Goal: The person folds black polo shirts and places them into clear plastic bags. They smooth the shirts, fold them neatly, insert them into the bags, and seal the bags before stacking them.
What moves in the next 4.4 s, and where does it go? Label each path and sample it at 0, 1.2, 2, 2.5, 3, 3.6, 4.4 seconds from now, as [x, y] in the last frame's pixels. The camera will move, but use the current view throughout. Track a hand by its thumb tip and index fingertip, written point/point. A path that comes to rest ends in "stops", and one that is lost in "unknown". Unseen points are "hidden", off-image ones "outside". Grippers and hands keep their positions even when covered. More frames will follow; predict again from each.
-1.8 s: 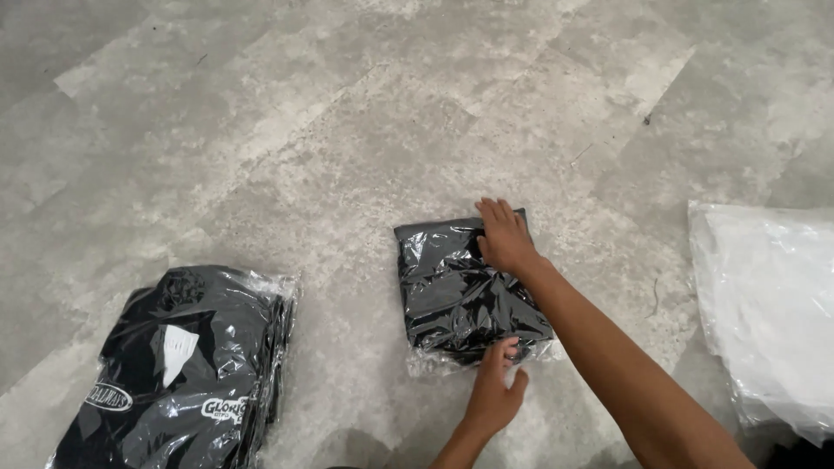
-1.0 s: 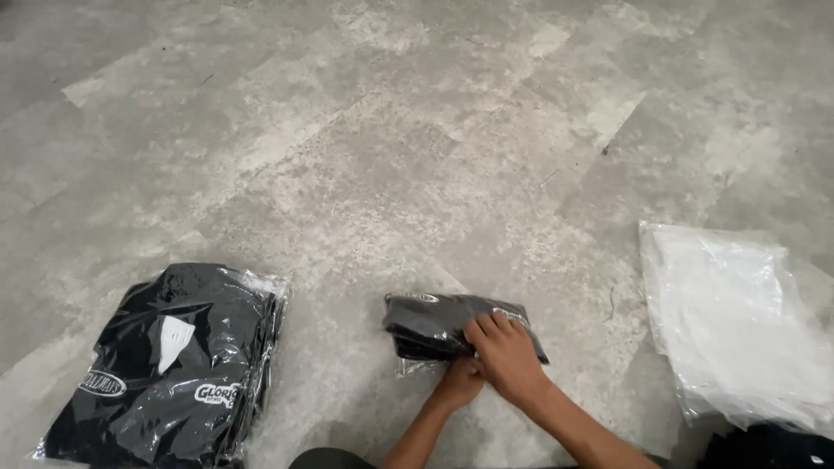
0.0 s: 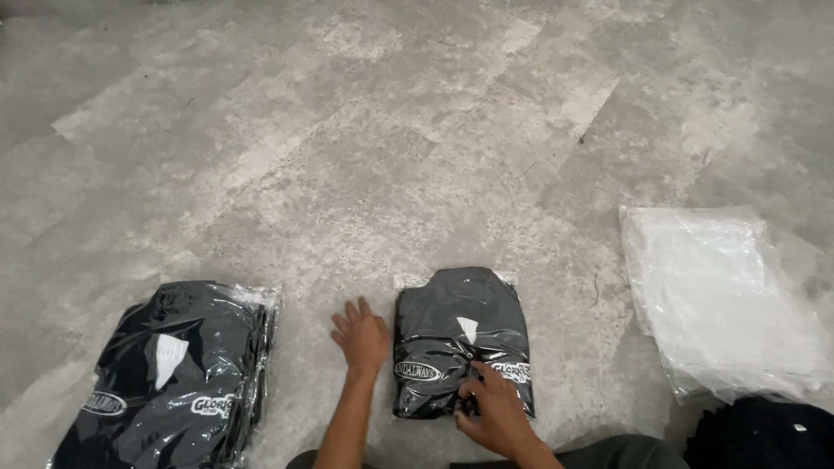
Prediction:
bagged black polo shirt: [461, 344] [459, 345] [343, 352] outside outside outside outside
left hand: [375, 318]/[359, 298] [429, 337]/[405, 304] [279, 343]/[267, 334] outside outside outside outside
right hand: [457, 416]/[463, 398] [495, 333]/[505, 312] [389, 334]/[402, 324] outside outside outside outside

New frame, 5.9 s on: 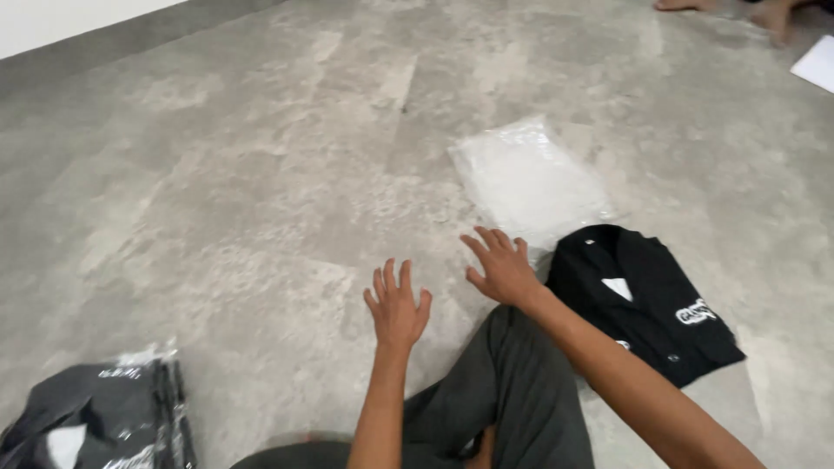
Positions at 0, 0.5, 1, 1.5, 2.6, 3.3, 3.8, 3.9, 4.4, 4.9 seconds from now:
folded black polo shirt: [641, 302] [641, 302] [643, 320] [653, 320] [658, 331] [445, 258] [333, 292] stops
left hand: [424, 292]/[407, 263] [621, 342]/[580, 303] [615, 345]/[565, 333] [618, 336]/[572, 325] [619, 349]/[580, 291] [417, 280]/[384, 232] [308, 320]/[274, 289] [303, 316]/[269, 291] [327, 306]/[297, 290] [346, 292]/[333, 269]
right hand: [469, 270]/[464, 239] [641, 275]/[663, 241] [673, 293]/[691, 306] [680, 303]/[675, 285] [690, 303]/[683, 274] [474, 228]/[469, 205] [360, 267]/[351, 244] [355, 272]/[353, 246] [343, 298]/[344, 263] [424, 262]/[412, 240]

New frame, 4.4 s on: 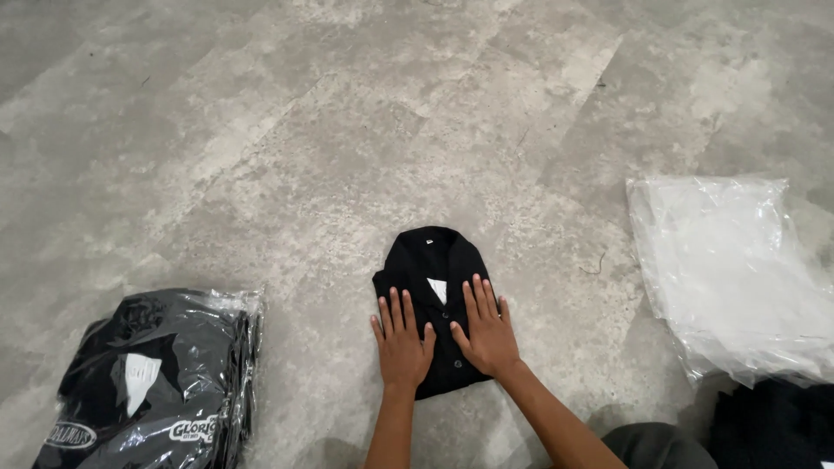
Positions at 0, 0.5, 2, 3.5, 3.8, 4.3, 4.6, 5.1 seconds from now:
folded black polo shirt: [439, 313] [439, 313] [439, 313] [439, 313] [443, 311] [460, 328] [527, 307] [533, 319]
clear plastic bag: [723, 274] [723, 274] [578, 290] [383, 318] [365, 318] [363, 322] [365, 318] [356, 345]
left hand: [429, 324]/[404, 292] [462, 324]/[458, 293] [509, 312]/[497, 294] [366, 383]/[328, 358] [419, 377]/[407, 345] [416, 365]/[401, 336] [410, 366]/[395, 345] [398, 372]/[386, 341]
right hand: [452, 323]/[466, 283] [558, 318]/[554, 286] [634, 339]/[669, 331] [461, 322]/[460, 274] [439, 266]/[452, 246] [482, 312]/[487, 309] [559, 316]/[568, 322] [533, 369]/[519, 388]

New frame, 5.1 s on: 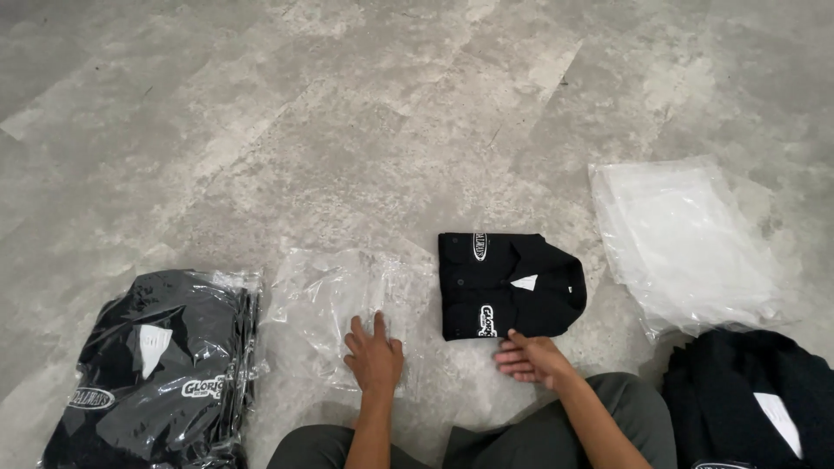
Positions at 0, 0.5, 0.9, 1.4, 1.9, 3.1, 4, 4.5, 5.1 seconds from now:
folded black polo shirt: [508, 285] [507, 287] [503, 295] [511, 228] [510, 280] [520, 267] [494, 305] [477, 327] [475, 322]
clear plastic bag: [349, 317] [353, 301] [353, 301] [353, 301] [353, 301] [358, 295] [357, 273] [359, 272] [362, 267]
left hand: [389, 341]/[377, 314] [407, 335]/[393, 306] [408, 334]/[394, 306] [407, 334]/[395, 306] [408, 335]/[396, 307] [406, 333]/[395, 305] [402, 328]/[400, 315] [397, 324]/[396, 316] [396, 307]/[397, 299]
right hand: [508, 329]/[498, 348] [527, 261]/[510, 224] [520, 281]/[516, 263] [542, 233]/[546, 226] [527, 316]/[515, 276] [519, 289]/[534, 250] [512, 331]/[514, 288] [496, 350]/[495, 306] [483, 346]/[495, 303]

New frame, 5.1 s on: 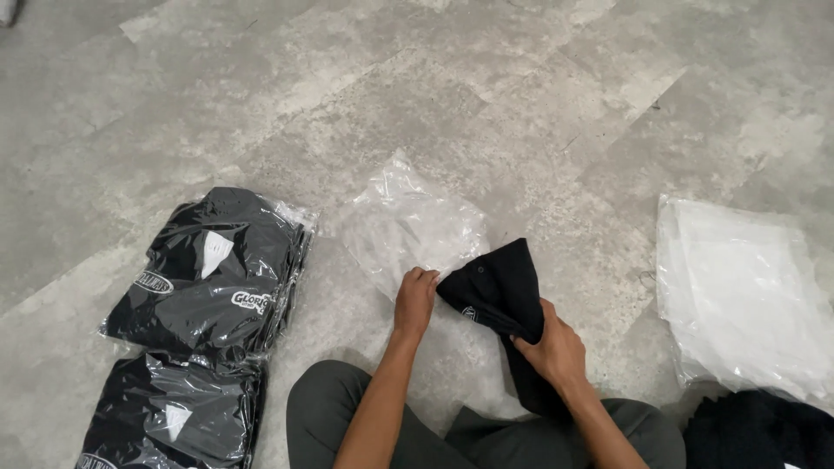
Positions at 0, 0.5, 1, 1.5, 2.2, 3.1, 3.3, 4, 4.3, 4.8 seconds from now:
folded black polo shirt: [511, 314] [501, 330] [489, 304] [482, 297] [463, 287] [444, 248] [440, 240] [441, 239] [432, 227] [470, 244]
clear plastic bag: [414, 234] [445, 224] [444, 225] [447, 232] [437, 235] [439, 248] [439, 242] [443, 246] [432, 240] [464, 253]
left hand: [436, 280]/[439, 273] [456, 267]/[461, 263] [461, 276]/[462, 275] [453, 303]/[459, 300] [434, 317]/[411, 301] [441, 331]/[436, 303] [443, 327]/[430, 302] [442, 327]/[415, 308] [440, 329]/[415, 310] [438, 335]/[423, 315]
right hand: [514, 338]/[536, 301] [489, 341]/[512, 308] [483, 320]/[500, 290] [479, 308]/[496, 289] [462, 293]/[483, 273] [442, 256]/[469, 234] [440, 249]/[465, 225] [415, 295]/[434, 241] [404, 279]/[421, 230] [425, 273]/[460, 235]

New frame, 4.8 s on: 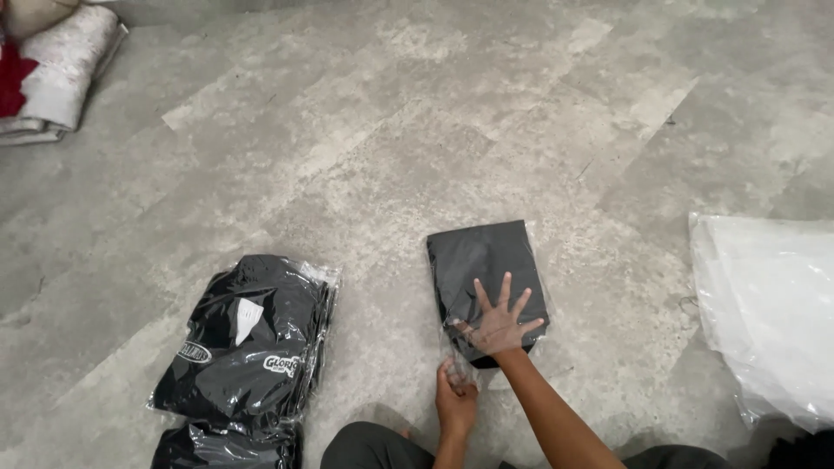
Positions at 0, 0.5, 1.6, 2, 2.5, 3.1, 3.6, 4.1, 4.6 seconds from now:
left hand: [468, 380]/[451, 359] [477, 363]/[462, 337] [462, 400]/[466, 377] [450, 392]/[460, 381] [460, 393]/[453, 392] [461, 379]/[459, 380] [452, 371]/[451, 369] [449, 365]/[446, 367] [449, 366]/[428, 368]
right hand: [447, 318]/[477, 279] [553, 363]/[557, 348] [558, 401]/[549, 366] [564, 380]/[561, 373] [550, 383]/[547, 378] [555, 364]/[555, 363] [562, 361]/[558, 356] [565, 357]/[563, 354] [559, 350]/[572, 349]

